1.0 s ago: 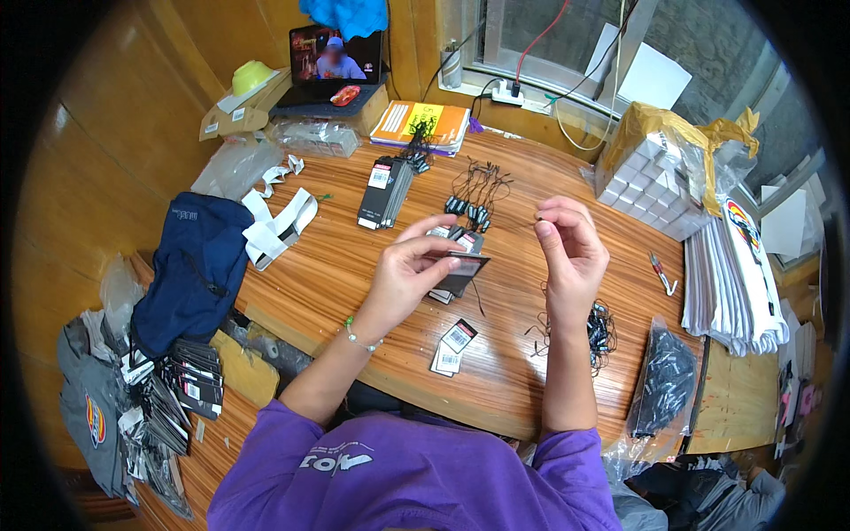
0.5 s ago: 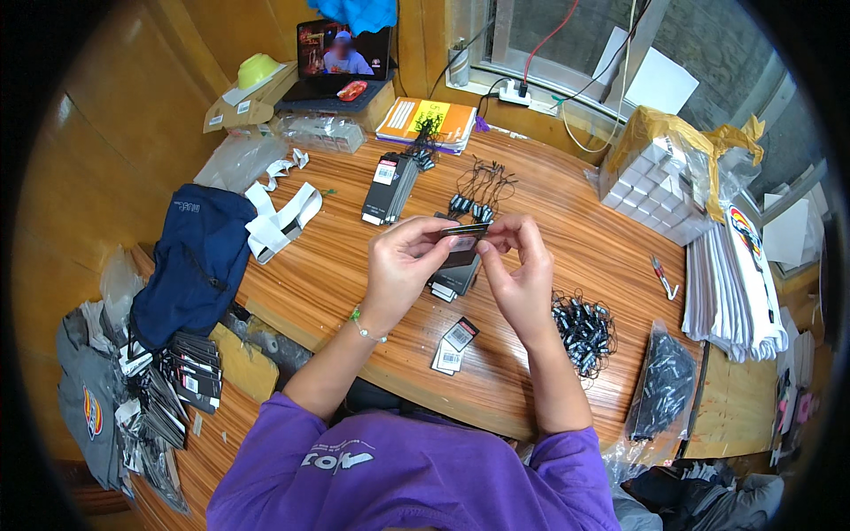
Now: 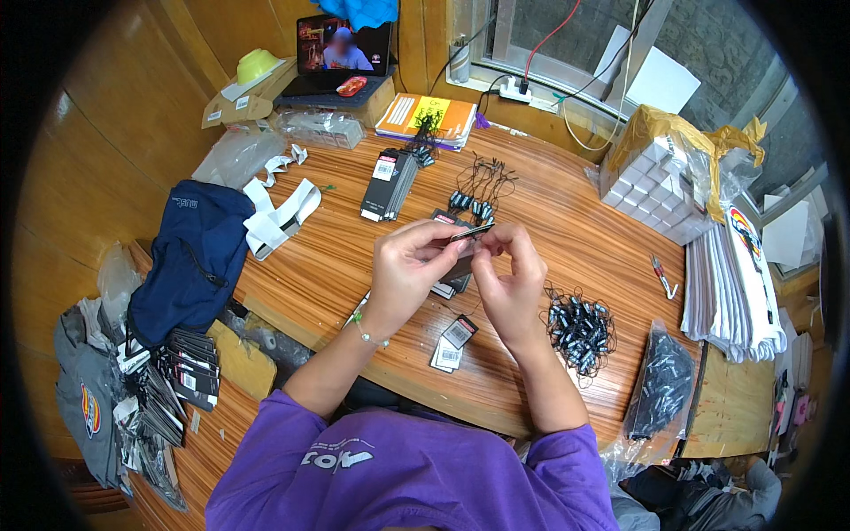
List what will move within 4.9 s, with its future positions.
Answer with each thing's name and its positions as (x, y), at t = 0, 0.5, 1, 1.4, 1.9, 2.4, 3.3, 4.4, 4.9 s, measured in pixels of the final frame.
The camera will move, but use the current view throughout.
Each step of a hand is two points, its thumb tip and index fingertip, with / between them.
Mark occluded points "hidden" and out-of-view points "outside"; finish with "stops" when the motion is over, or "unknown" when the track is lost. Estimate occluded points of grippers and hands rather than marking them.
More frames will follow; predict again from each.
black hang tag with barcode sticker: (458, 259) (446, 255) (451, 220) (498, 306) (502, 264) (463, 290) (444, 302) hidden (499, 300)
narrow white label tag: (359, 309) (359, 309) (359, 309) (359, 309) (371, 306) (422, 277) (435, 266) (430, 222) hidden
black string with plastic seal: (483, 284) (483, 280) (500, 238) (511, 251) (526, 268) (471, 278) (472, 276) (495, 255) (475, 283)
left hand: (459, 245)/(462, 229) (462, 249)/(466, 235) (467, 267)/(479, 260) (427, 272)/(429, 244) (376, 299)/(388, 268) (429, 259)/(426, 248) (466, 272)/(465, 254) (462, 275)/(474, 267) (459, 273)/(461, 266)
right hand: (482, 248)/(486, 241) (481, 239)/(487, 225) (513, 223)/(510, 221) (576, 222)/(578, 209) (582, 226)/(586, 206) (474, 265)/(483, 247) (489, 255)/(499, 244) (514, 228)/(509, 232) (584, 212)/(574, 209)

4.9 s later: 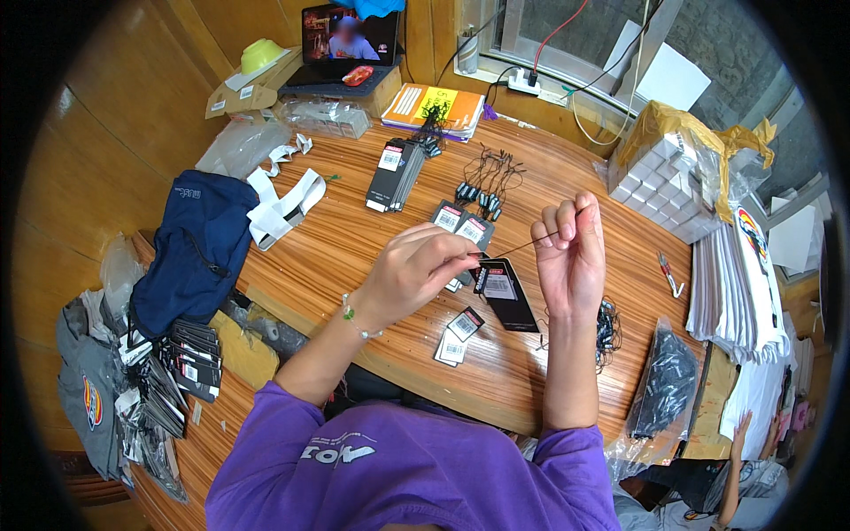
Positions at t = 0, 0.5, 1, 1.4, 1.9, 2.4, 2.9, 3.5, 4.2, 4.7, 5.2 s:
black hang tag with barcode sticker: (507, 295) (507, 276) (474, 294) (476, 265) (479, 271) (478, 287) (460, 302) (454, 298) (451, 266) (456, 243) (435, 237)
black string with plastic seal: (483, 276) (512, 239) (458, 235) (474, 236) (481, 248) (482, 257) (480, 270) (484, 255) (506, 207) (483, 197) (466, 194)
left hand: (467, 266)/(469, 258) (483, 262)/(472, 242) (467, 242)/(465, 239) (471, 247)/(480, 229) (466, 252)/(473, 234) (472, 261)/(476, 247) (472, 269)/(479, 259) (475, 260)/(477, 247) (457, 249)/(460, 220) (458, 227)/(463, 207) (442, 220)/(445, 197)
right hand: (595, 207)/(585, 204) (570, 230)/(567, 199) (492, 256)/(496, 238) (498, 251)/(505, 232) (497, 254)/(504, 236) (489, 259)/(496, 240) (483, 268)/(492, 251) (482, 255)/(478, 255) (522, 185)/(504, 189) (551, 113)/(541, 111) (515, 127)/(509, 130)

